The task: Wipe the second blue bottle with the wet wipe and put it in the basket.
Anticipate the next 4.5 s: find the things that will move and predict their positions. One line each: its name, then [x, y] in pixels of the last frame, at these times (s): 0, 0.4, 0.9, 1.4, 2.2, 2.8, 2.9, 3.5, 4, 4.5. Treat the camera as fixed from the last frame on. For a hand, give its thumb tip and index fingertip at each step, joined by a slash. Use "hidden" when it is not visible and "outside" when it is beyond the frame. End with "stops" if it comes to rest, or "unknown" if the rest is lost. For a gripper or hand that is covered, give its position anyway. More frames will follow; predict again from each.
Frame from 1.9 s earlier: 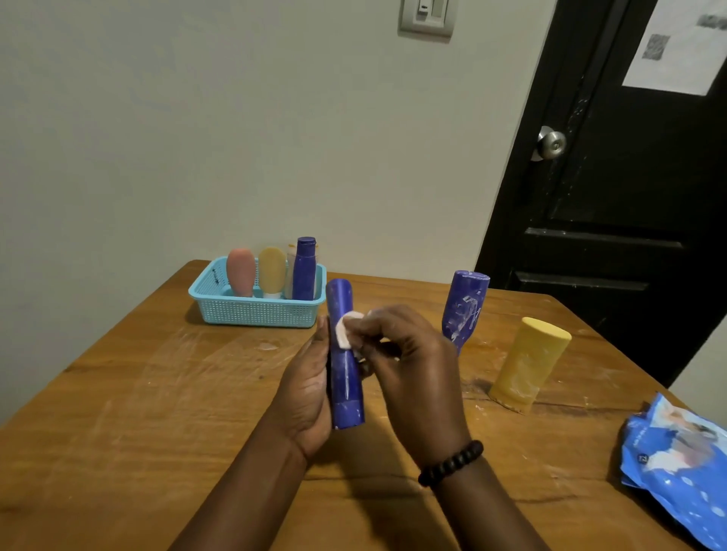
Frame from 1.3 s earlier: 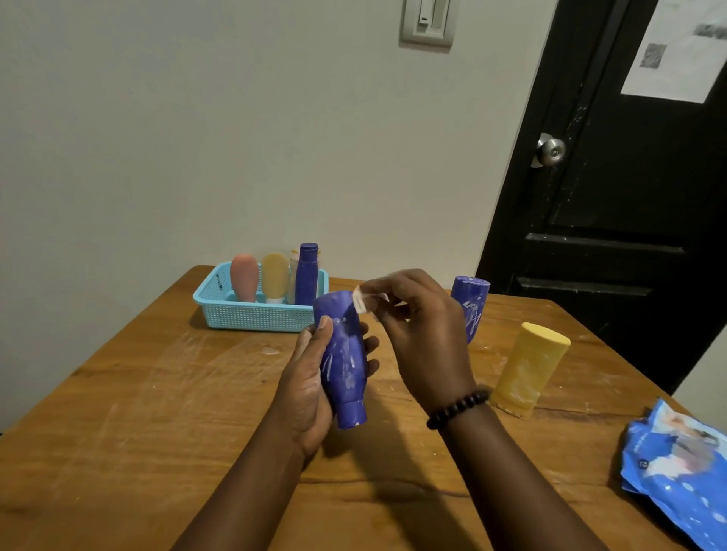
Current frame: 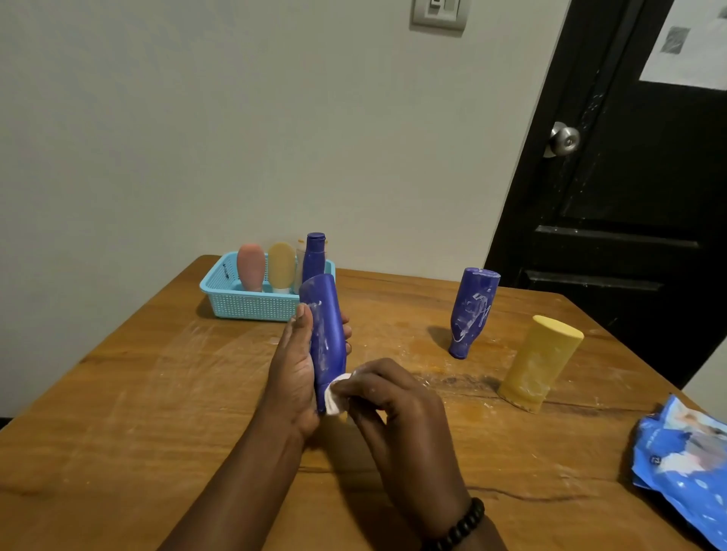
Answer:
blue plastic bottle: [325, 339] [346, 345] [351, 352] [334, 349] [344, 352] [354, 359] [347, 355] [355, 358] [338, 345] [344, 348]
white wet wipe: [335, 394] [374, 367] [352, 300] [357, 404] [354, 390] [351, 296] [348, 326] [351, 300] [352, 402] [342, 318]
left hand: [308, 307]/[332, 306] [328, 313]/[349, 308] [322, 308]/[351, 306] [302, 308]/[345, 316] [319, 309]/[356, 323] [342, 317]/[359, 305] [330, 315]/[356, 310] [342, 321]/[358, 307] [321, 310]/[337, 301] [331, 314]/[339, 295]
right hand: [339, 397]/[331, 385] [381, 367]/[375, 355] [365, 298]/[358, 297] [362, 410]/[352, 405] [350, 409]/[348, 401] [364, 298]/[359, 292] [358, 330]/[353, 326] [368, 304]/[359, 290] [358, 405]/[348, 397] [348, 322]/[343, 314]

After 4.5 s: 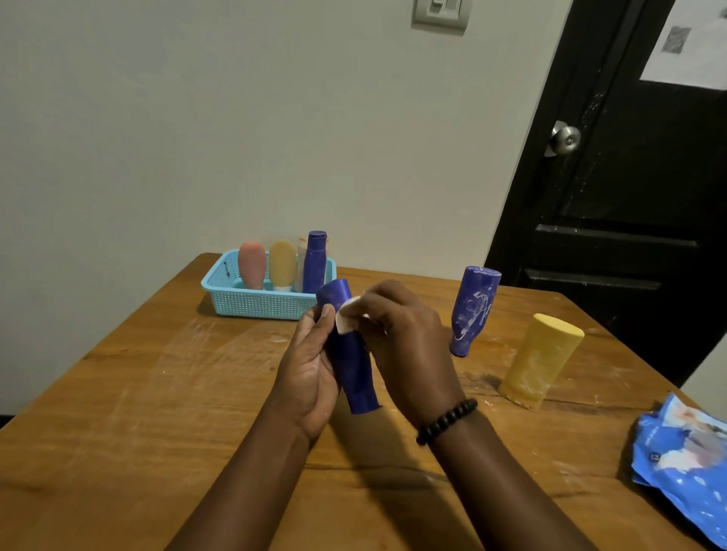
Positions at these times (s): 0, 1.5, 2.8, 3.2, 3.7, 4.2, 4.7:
blue plastic bottle: [346, 347] [344, 328] [378, 332] [386, 335] [391, 338] [396, 341] [395, 344]
white wet wipe: [345, 316] [355, 324] [426, 277] [391, 299] [409, 316] [419, 306] [409, 309]
left hand: [333, 312]/[341, 294] [333, 305]/[337, 285] [403, 351]/[374, 287] [405, 362]/[384, 293] unknown
right hand: [351, 320]/[346, 312] [358, 333]/[354, 325] [430, 264]/[427, 252] [406, 296]/[394, 289] [426, 308]/[417, 313] [415, 296]/[409, 275] [418, 296]/[411, 293]

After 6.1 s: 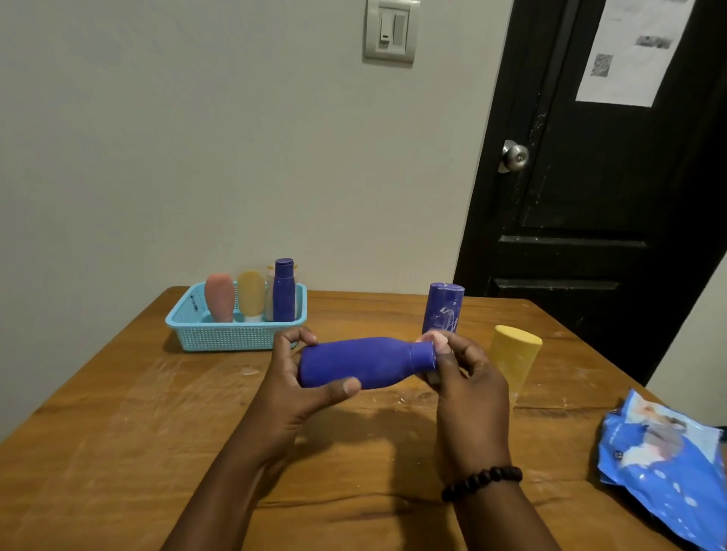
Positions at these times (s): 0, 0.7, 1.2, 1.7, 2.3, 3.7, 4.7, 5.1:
blue plastic bottle: [366, 362] [353, 364] [337, 347] [336, 359] [342, 357] [227, 281] [253, 295] [252, 294]
white wet wipe: [436, 342] [376, 327] [357, 360] [354, 325] [364, 325] [347, 403] stops
left hand: [357, 386]/[318, 333] [372, 393]/[356, 350] [359, 381]/[333, 345] [349, 382]/[332, 346] [359, 384]/[337, 346] [248, 290]/[226, 286] [261, 315]/[240, 300] [261, 313]/[241, 302]
right hand: [440, 336]/[436, 326] [383, 332]/[378, 312] [356, 357]/[356, 342] [354, 341]/[346, 329] [359, 331]/[358, 313] [346, 387]/[342, 381] [346, 381]/[343, 378] [348, 380]/[345, 376]

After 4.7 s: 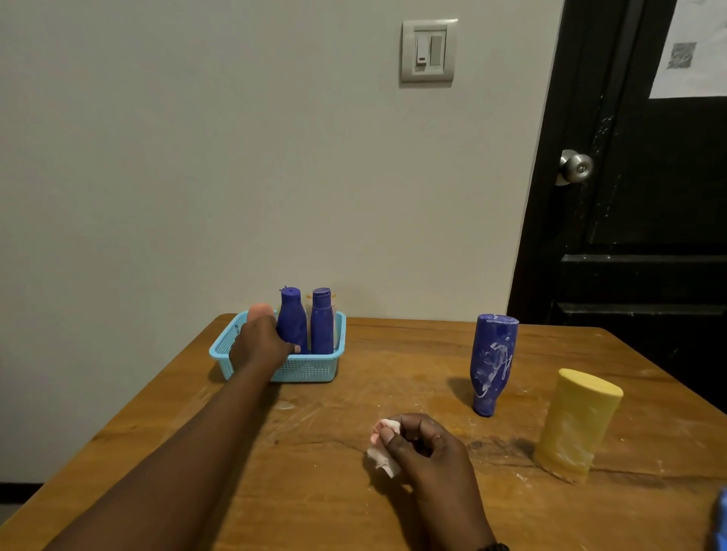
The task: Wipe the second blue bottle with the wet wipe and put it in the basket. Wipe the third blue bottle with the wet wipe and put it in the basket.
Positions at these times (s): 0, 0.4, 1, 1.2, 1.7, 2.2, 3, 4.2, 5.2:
blue plastic bottle: [492, 362] [492, 362] [492, 362] [492, 362] [492, 362] [443, 322] [339, 408] [326, 402] [321, 405]
white wet wipe: [384, 448] [384, 447] [387, 446] [403, 434] [426, 439] [426, 429] [413, 408] [345, 461] [365, 473]
left hand: [299, 346]/[279, 330] [299, 343]/[281, 332] [296, 326]/[262, 312] [356, 333]/[345, 320] [504, 377]/[471, 332] [430, 314]/[419, 299] [351, 383]/[351, 371] [336, 377]/[338, 368] [327, 378]/[338, 369]
right hand: [381, 428]/[378, 425] [383, 427]/[380, 422] [385, 425]/[381, 421] [400, 414]/[400, 413] [424, 423]/[418, 412] [426, 413]/[426, 405] [414, 409]/[410, 392] [345, 466]/[339, 454] [370, 466]/[356, 457]

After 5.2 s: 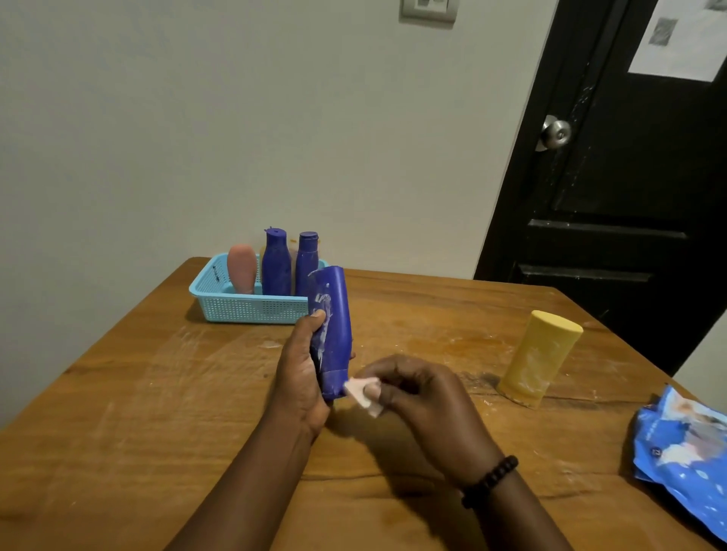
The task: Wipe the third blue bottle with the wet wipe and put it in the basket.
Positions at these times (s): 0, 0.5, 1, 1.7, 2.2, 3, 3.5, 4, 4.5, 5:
blue plastic bottle: [331, 331] [343, 334] [346, 332] [355, 336] [338, 329] [335, 325] [349, 329] stops
white wet wipe: [365, 394] [358, 283] [356, 330] [362, 282] [352, 384] [356, 370] [351, 279] [351, 384] [351, 290] [352, 281]
left hand: [325, 313]/[330, 308] [319, 309]/[347, 301] [328, 309]/[355, 305] [339, 312]/[362, 304] [319, 309]/[346, 310] [323, 308]/[336, 302] [337, 313]/[350, 300] [330, 310]/[349, 304] [345, 306]/[353, 299] [336, 315]/[347, 306]
right hand: [368, 388]/[356, 381] [364, 283]/[360, 264] [357, 330]/[354, 319] [367, 285]/[363, 272] [348, 393]/[345, 375] [354, 383]/[351, 369] [357, 278]/[352, 267] [354, 404]/[344, 381] [361, 291]/[358, 277] [358, 279]/[349, 263]

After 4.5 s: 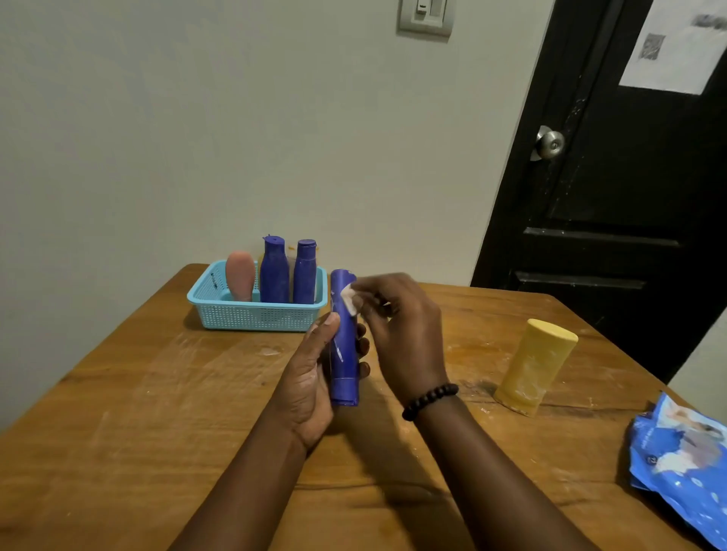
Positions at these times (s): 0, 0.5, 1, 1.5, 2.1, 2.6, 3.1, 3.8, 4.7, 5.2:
white wet wipe: [349, 299] [350, 289] [342, 381] [346, 362] [352, 296] [360, 377] [359, 280] [363, 331] [353, 327] [341, 374]
left hand: [343, 315]/[351, 308] [334, 323]/[345, 314] [330, 317]/[339, 312] [333, 321]/[334, 308] [329, 318]/[347, 310] [315, 314]/[342, 312] [330, 317]/[349, 308] [317, 317]/[339, 303] [327, 318]/[352, 311] [320, 315]/[337, 308]
right hand: [359, 300]/[356, 286] [356, 288]/[348, 272] [348, 377]/[339, 366] [343, 374]/[337, 363] [362, 287]/[356, 279] [366, 384]/[364, 375] [372, 280]/[367, 271] [376, 340]/[373, 321] [369, 334]/[359, 318] [344, 383]/[339, 373]

